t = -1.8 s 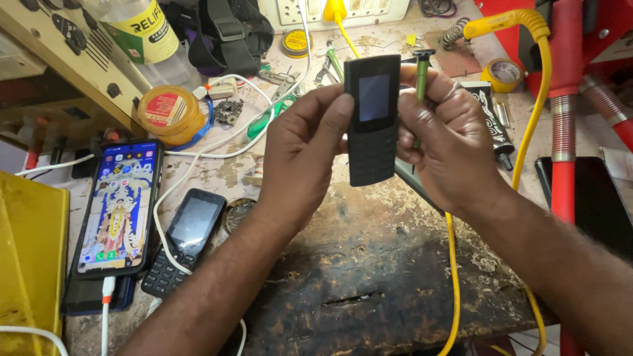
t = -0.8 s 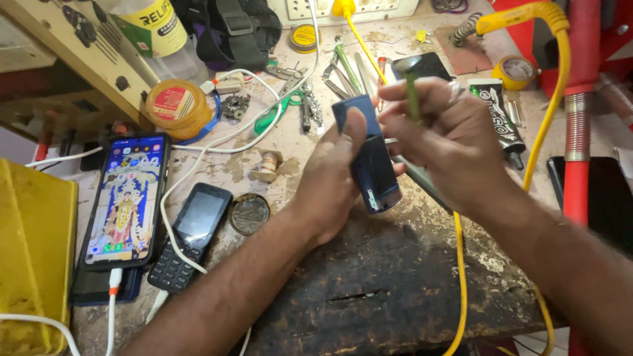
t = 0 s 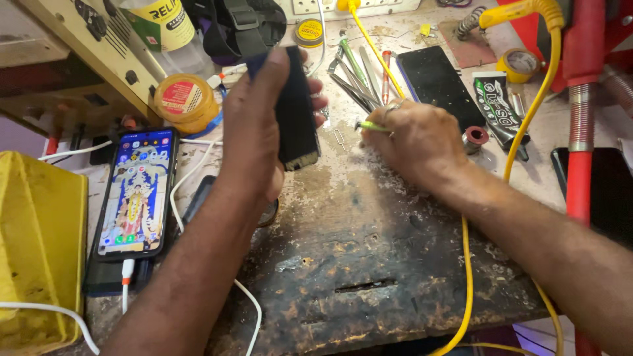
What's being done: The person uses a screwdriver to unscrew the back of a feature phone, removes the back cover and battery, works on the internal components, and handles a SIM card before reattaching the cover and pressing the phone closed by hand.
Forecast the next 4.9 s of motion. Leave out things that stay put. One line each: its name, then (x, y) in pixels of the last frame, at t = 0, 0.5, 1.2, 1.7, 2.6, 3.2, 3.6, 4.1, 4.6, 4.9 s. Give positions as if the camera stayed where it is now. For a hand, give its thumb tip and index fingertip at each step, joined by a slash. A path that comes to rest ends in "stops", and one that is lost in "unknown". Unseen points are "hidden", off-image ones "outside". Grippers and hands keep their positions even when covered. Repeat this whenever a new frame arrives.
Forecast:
dark blue feature phone: (291, 109) (282, 112) (284, 105) (233, 84) (296, 120) (300, 126) (308, 138) (333, 148) (364, 176) (365, 201)
green precision screwdriver with black cap: (378, 128) (433, 128) (384, 143) (405, 110) (449, 140) (459, 131) (462, 126) (442, 137) (462, 63) (411, 103)
gray power bank: (438, 167) (437, 162) (438, 165) (438, 166) (448, 167) (459, 142) (457, 140) (446, 165) stops
left hand: (276, 53)/(300, 58) (291, 88)/(283, 67) (292, 76)/(284, 55) (232, 53)/(225, 36) (307, 96)/(302, 69) (310, 102)/(304, 72) (313, 119)/(303, 70) (339, 132)/(339, 93) (374, 155)/(381, 134) (379, 171)/(388, 165)
right hand: (363, 129)/(370, 123) (417, 169)/(429, 127) (370, 154)/(376, 141) (392, 114)/(399, 102) (433, 187)/(430, 126) (458, 145)/(447, 104) (461, 144)/(450, 105) (428, 163)/(425, 128) (455, 78)/(450, 54) (407, 112)/(476, 46)

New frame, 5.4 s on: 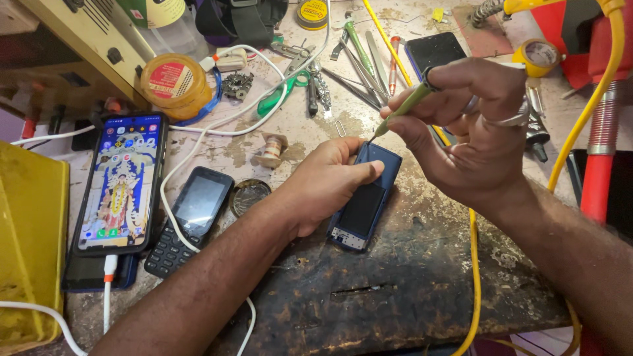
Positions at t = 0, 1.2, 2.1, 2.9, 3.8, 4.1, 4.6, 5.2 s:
dark blue feature phone: (365, 197) (367, 194) (369, 143) (358, 152) (342, 141) (347, 151) (352, 154) (351, 158)
green precision screwdriver with black cap: (404, 107) (398, 99) (437, 64) (459, 127) (424, 86) (405, 105) (388, 123) (389, 121)
left hand: (380, 166)/(389, 163) (388, 166)/(395, 158) (374, 155)/(376, 115) (369, 119)/(384, 79) (344, 109)/(352, 94) (346, 119)/(355, 109) (347, 121)/(356, 118) (349, 126)/(352, 120)
right hand: (397, 125)/(442, 76) (387, 123)/(426, 65) (422, 84)/(482, 18) (406, 123)/(423, 109) (397, 125)/(492, 12) (385, 136)/(437, 64) (371, 147)/(405, 96) (376, 146)/(414, 94)

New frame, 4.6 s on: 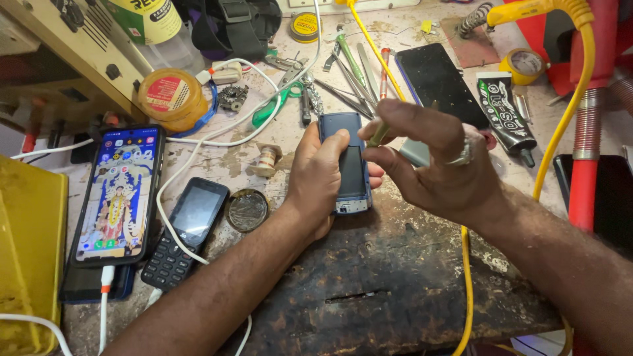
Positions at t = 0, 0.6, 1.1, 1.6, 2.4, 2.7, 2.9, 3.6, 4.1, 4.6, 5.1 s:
dark blue feature phone: (346, 163) (346, 167) (351, 171) (353, 169) (351, 170) (351, 168) (351, 167) (349, 161) (363, 164) stops
green precision screwdriver with black cap: (379, 133) (380, 132) (377, 140) (388, 144) (383, 128) (390, 130) (383, 131) (396, 119) (394, 117) (382, 127) (383, 123)
left hand: (341, 131)/(350, 128) (343, 136)/(346, 130) (353, 140)/(356, 134) (353, 140)/(359, 133) (332, 119)/(362, 131) (316, 111)/(369, 134) (314, 109)/(372, 134) (310, 103)/(374, 123) (317, 108)/(373, 105) (319, 110)/(394, 125) (314, 111)/(389, 128)
right hand: (364, 157)/(394, 108) (369, 155)/(403, 106) (377, 167)/(388, 114) (393, 147)/(416, 118) (392, 146)/(405, 101) (378, 157)/(408, 82) (378, 162)/(393, 92) (383, 144)/(420, 75) (382, 138)/(440, 75) (353, 162)/(411, 90) (360, 151)/(406, 95)

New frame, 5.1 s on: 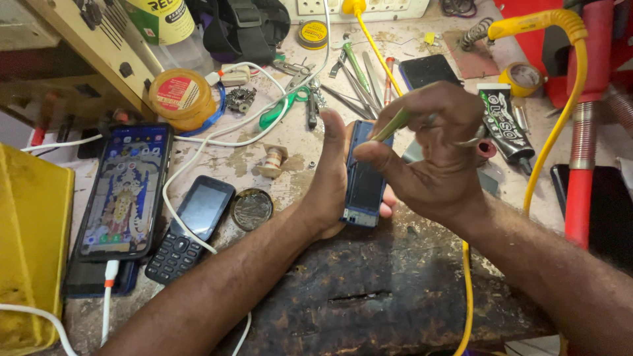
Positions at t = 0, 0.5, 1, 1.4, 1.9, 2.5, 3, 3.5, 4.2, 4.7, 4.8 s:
dark blue feature phone: (366, 174) (368, 174) (368, 174) (368, 176) (368, 176) (370, 173) (363, 149) (363, 143) (356, 136) stops
green precision screwdriver with black cap: (388, 130) (380, 134) (387, 137) (379, 133) (379, 130) (383, 125) (418, 92) (420, 94) (426, 109) (416, 106) (416, 105)
left hand: (320, 116)/(391, 135) (318, 114)/(403, 134) (317, 114)/(399, 133) (319, 113)/(398, 133) (323, 116)/(399, 124) (349, 116)/(397, 136) (360, 130)/(348, 100) (364, 124)/(345, 93) (353, 119)/(333, 90) (353, 116)/(333, 90) (348, 115)/(334, 93)
right hand: (364, 157)/(411, 104) (373, 156)/(408, 108) (385, 148)/(425, 104) (377, 157)/(407, 104) (373, 158)/(405, 90) (383, 151)/(421, 75) (394, 119)/(473, 33) (389, 118)/(472, 42) (379, 125)/(377, 115) (381, 118)/(382, 115) (383, 117)/(382, 116)

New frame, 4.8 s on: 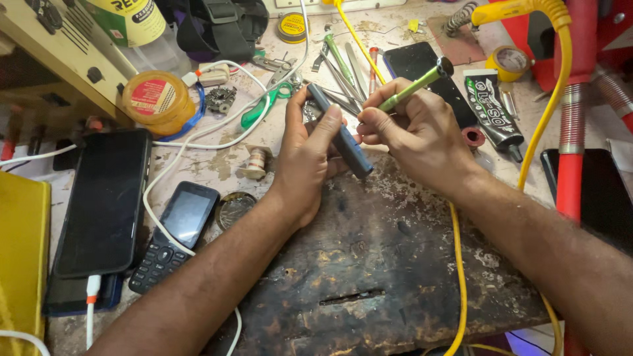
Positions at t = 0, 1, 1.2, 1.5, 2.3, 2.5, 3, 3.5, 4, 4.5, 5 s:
dark blue feature phone: (340, 131) (322, 135) (322, 135) (321, 134) (321, 131) (322, 116) (324, 112) (293, 116) (335, 156) (355, 154) (353, 156)
green precision screwdriver with black cap: (402, 95) (414, 112) (412, 119) (410, 136) (402, 102) (400, 100) (400, 97) (405, 87) (454, 56) (464, 91) (446, 105)
left hand: (333, 109)/(318, 87) (297, 93)/(330, 107) (296, 95)/(329, 107) (296, 94)/(325, 103) (310, 94)/(326, 101) (340, 101)/(324, 96) (340, 101)/(326, 96) (296, 81)/(298, 78) (350, 126)/(359, 108) (383, 149)/(384, 131) (378, 148)/(378, 131)
right hand: (369, 110)/(368, 108) (365, 131)/(373, 117) (363, 136)/(370, 122) (352, 141)/(361, 128) (368, 116)/(368, 108) (367, 114)/(367, 106) (365, 110)/(370, 105) (368, 107)/(368, 103) (424, 64)/(414, 66) (413, 115)/(427, 97) (399, 125)/(408, 100)

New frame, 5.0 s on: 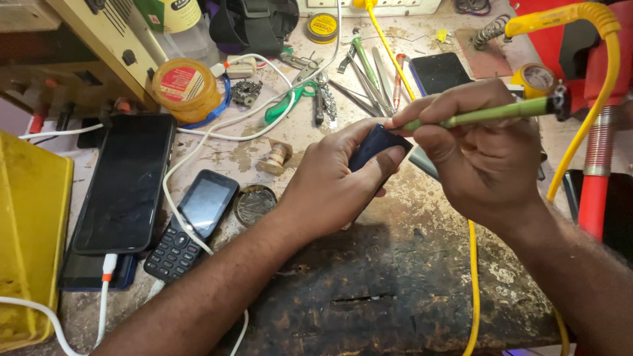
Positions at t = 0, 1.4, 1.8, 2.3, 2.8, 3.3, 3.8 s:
dark blue feature phone: (372, 160) (346, 123) (345, 134) (374, 172) (378, 202) (371, 205) (372, 206)
green precision screwdriver with black cap: (475, 117) (426, 106) (423, 113) (414, 136) (478, 88) (436, 112) (427, 122)
left hand: (398, 154)/(398, 138) (341, 308)/(331, 243) (350, 278)/(300, 188) (400, 194)/(375, 129) (398, 173)/(399, 153) (386, 162)/(385, 152) (390, 164)/(388, 152)
right hand: (425, 132)/(435, 109) (391, 126)/(394, 123) (391, 129)/(392, 132) (385, 159)/(379, 160) (454, 103)/(456, 80) (425, 131)/(500, 72) (415, 142)/(477, 92)

